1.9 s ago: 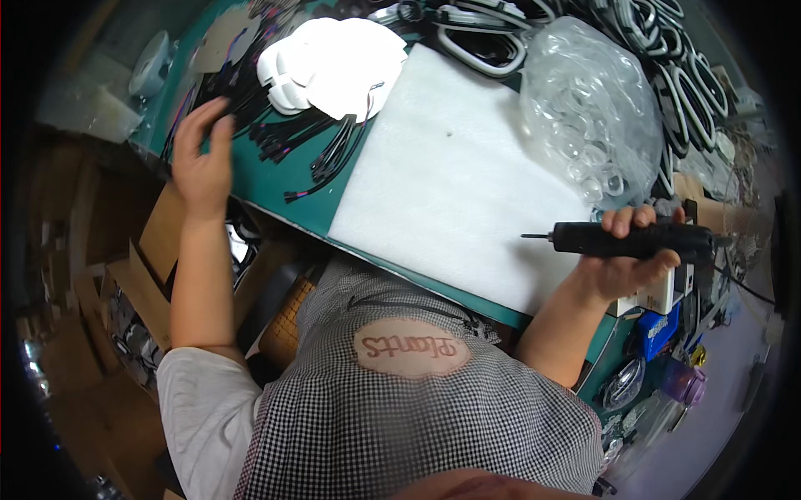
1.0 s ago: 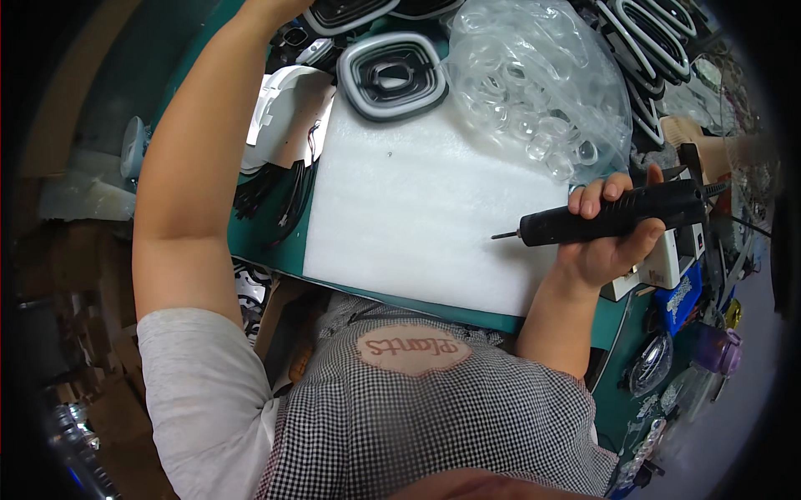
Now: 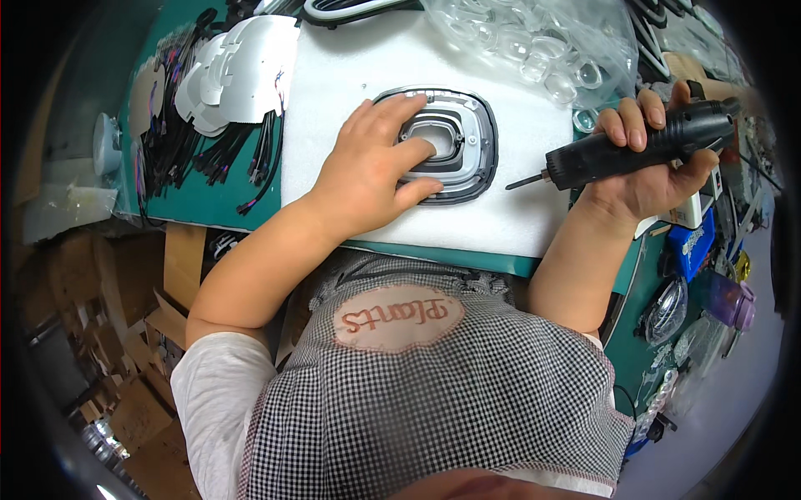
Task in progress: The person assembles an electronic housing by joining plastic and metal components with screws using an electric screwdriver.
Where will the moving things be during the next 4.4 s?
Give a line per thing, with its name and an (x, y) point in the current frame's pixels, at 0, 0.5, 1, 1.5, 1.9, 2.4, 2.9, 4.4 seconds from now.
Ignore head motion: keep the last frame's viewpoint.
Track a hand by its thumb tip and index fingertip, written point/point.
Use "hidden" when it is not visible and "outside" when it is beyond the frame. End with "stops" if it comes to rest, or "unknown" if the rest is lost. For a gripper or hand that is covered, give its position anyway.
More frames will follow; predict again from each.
black electric screwdriver: (636, 146) (657, 169) (660, 164) (651, 159) (643, 151) (639, 149) (640, 150) (633, 144)
black and white lamp housing: (429, 145) (449, 161) stops
clear plastic lens: hidden hidden (554, 80) (458, 104) (449, 157) (455, 160) hidden (450, 158)
left hand: (427, 185)/(426, 148) (516, 96)/(527, 67) (549, 74)/(549, 65) (471, 106)/(468, 80) (443, 146)/(435, 137) (438, 165)/(445, 143) (439, 207)/(456, 168) (312, 35)/(334, 2)
right hand: (719, 177)/(686, 88) (730, 213)/(712, 111) (728, 222)/(709, 111) (728, 206)/(707, 110) (721, 188)/(692, 98) (719, 182)/(685, 96) (717, 181)/(687, 94) (710, 172)/(679, 83)

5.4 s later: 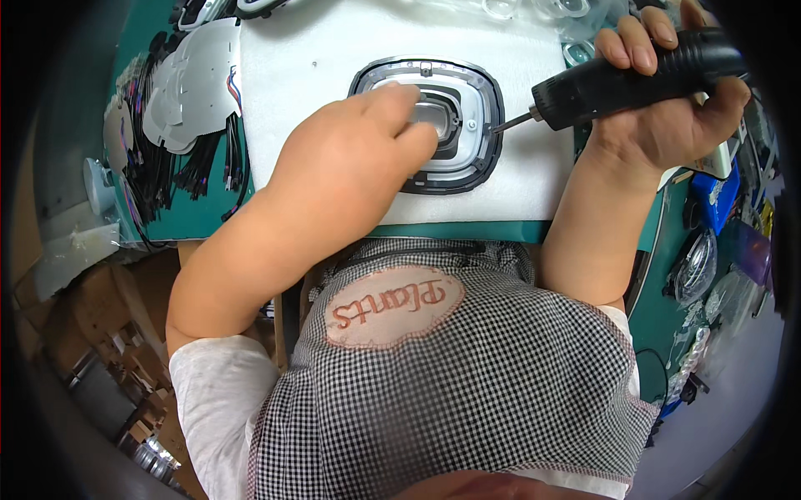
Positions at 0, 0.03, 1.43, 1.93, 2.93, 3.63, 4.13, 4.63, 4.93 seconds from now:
black electric screwdriver: (638, 79) (639, 80) (653, 73) (669, 86) (752, 225) (711, 200) (661, 158) (641, 122) (617, 105)
metal LED plate with wires: (206, 77) (206, 77) (219, 67) (220, 57) (109, 115) (325, 108) (422, 129) stops
left hand: (394, 146)/(414, 134) (394, 145)/(414, 133) (254, 96)/(189, 80) (239, 89)/(187, 68) (118, 164)/(104, 94) (320, 186)/(303, 61) (410, 184)/(447, 94) stops

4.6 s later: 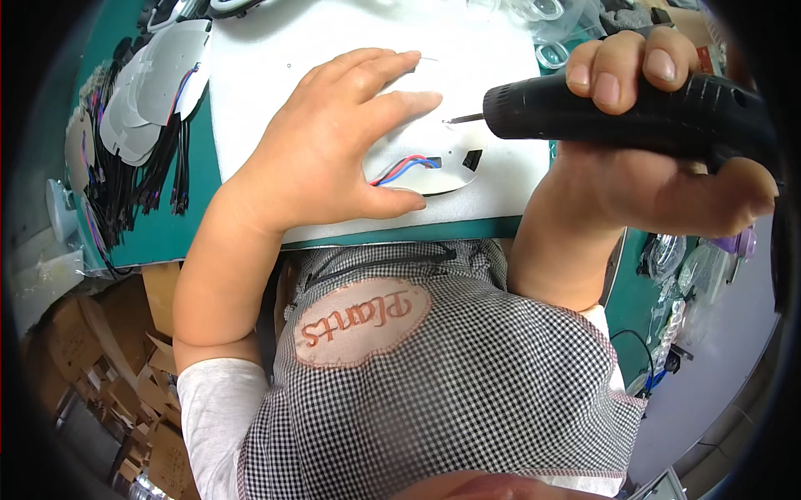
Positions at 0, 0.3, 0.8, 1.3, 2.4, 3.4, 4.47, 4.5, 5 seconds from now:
black electric screwdriver: (630, 117) (620, 104) (690, 140) (730, 185) (571, 85) (444, 25) (684, 66) (684, 61) (653, 57)
black and white lamp housing: (411, 132) (411, 132) (411, 132) (411, 132) (406, 132) (404, 136) (134, 254) (131, 266) hidden
metal LED plate with wires: (411, 127) (414, 127) (422, 124) (424, 126) (399, 127) (395, 132) (131, 265) (128, 273) hidden
left hand: (393, 186)/(435, 96) (392, 185)/(433, 97) (396, 186)/(433, 99) (389, 186)/(431, 98) (393, 184)/(384, 48) (400, 181)/(384, 48) (186, 283)/(112, 271) (170, 299)/(122, 293) (173, 323)/(188, 316)

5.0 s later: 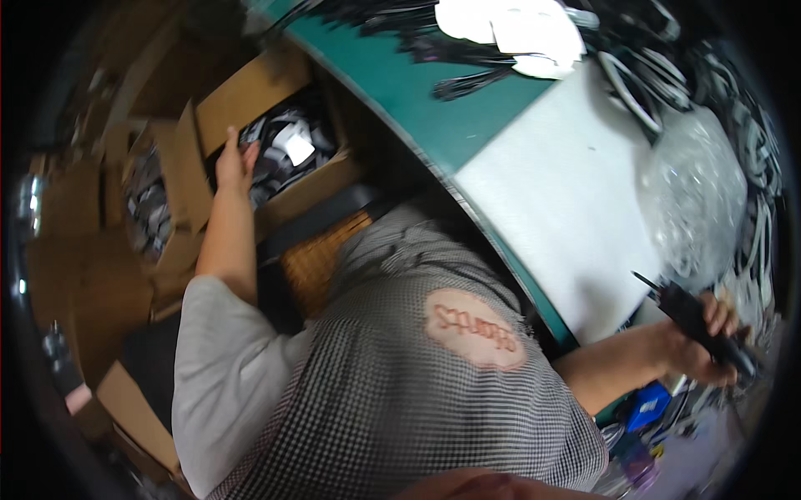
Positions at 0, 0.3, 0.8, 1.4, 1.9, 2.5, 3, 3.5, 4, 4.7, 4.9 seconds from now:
black electric screwdriver: (703, 329) (685, 320) (689, 318) (691, 319) (689, 319) (690, 321) (686, 336) (685, 336) (687, 335) (688, 348) (688, 348)
black and white lamp housing: hidden (671, 71) (664, 68) (645, 52) (649, 60) (668, 47) (612, 235) (606, 212) (608, 230) (600, 262) (610, 267)
left hand: (231, 129)/(242, 139) (365, 18)/(371, 11) (674, 76)/(653, 39) (652, 53)/(631, 20) (661, 61)/(633, 24) (675, 38)/(654, 35) (543, 226)/(607, 221) (559, 251)/(598, 207) (552, 235)/(598, 213) (567, 287)/(589, 263) (642, 258)/(658, 239)
right hand: (724, 380)/(740, 329) (708, 365)/(727, 306) (705, 360)/(720, 302) (704, 359)/(722, 303) (704, 353)/(719, 300) (705, 355)/(719, 303) (705, 384)/(728, 337) (704, 386)/(726, 337) (705, 384)/(725, 331) (699, 399)/(726, 346) (700, 400)/(727, 347)

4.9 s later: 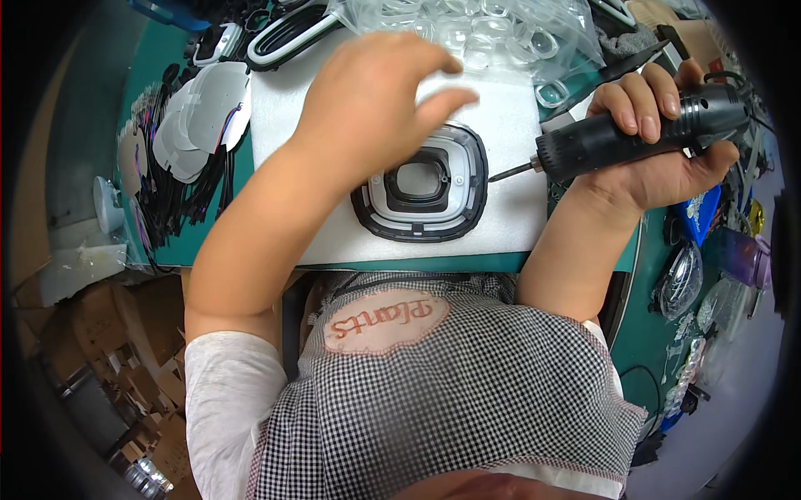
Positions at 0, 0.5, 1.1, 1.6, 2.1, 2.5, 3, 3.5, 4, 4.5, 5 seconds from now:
black electric screwdriver: (640, 130) (634, 126) (621, 121) (621, 125) (621, 112) (626, 114) (626, 115) (620, 113) (620, 116) (621, 116) (615, 119)
clear plastic lens: (477, 56) (477, 50) (423, 176) stops
black lens retaining ring: hidden hidden hidden hidden hidden hidden hidden hidden (207, 47) (405, 174) (423, 180)
left hand: (462, 118)/(452, 79) (476, 51)/(463, 39) (409, 163)/(401, 158) (415, 233)/(422, 183) (412, 231)/(427, 179) (329, 134)/(322, 90) (224, 38)/(217, 34) (213, 33)/(208, 32) (212, 33)/(204, 36) (386, 204)/(394, 188) (402, 199)/(398, 190)
right hand: (731, 179)/(690, 66) (726, 167)/(677, 55) (722, 149)/(668, 55) (713, 152)/(669, 60) (718, 144)/(666, 43) (709, 136)/(660, 46) (707, 135)/(658, 41) (713, 145)/(655, 39) (714, 150)/(656, 38) (718, 144)/(663, 48) (717, 145)/(657, 51)

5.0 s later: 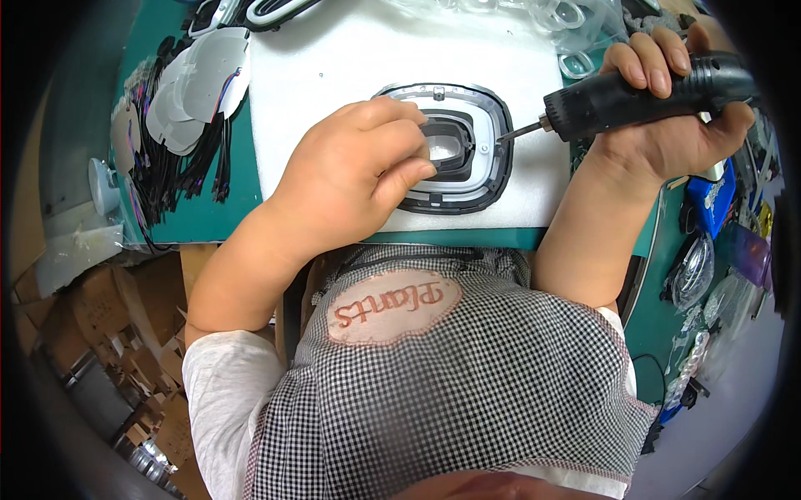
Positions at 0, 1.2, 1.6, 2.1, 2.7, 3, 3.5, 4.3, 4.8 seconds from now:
black electric screwdriver: (648, 95) (655, 105) (660, 106) (678, 110) (751, 234) (744, 219) (705, 199) (641, 166) (622, 155)
metal LED plate with wires: (215, 75) (215, 75) (215, 75) (224, 63) (192, 88) (232, 74) (369, 126) (441, 150) (442, 148)
left hand: (415, 165)/(411, 155) (421, 165)/(443, 114) (277, 83)/(239, 47) (230, 91)/(183, 69) (197, 148)/(187, 48) (239, 161)/(218, 49) (352, 195)/(355, 88) (410, 207)/(452, 130) (413, 206)/(453, 129)

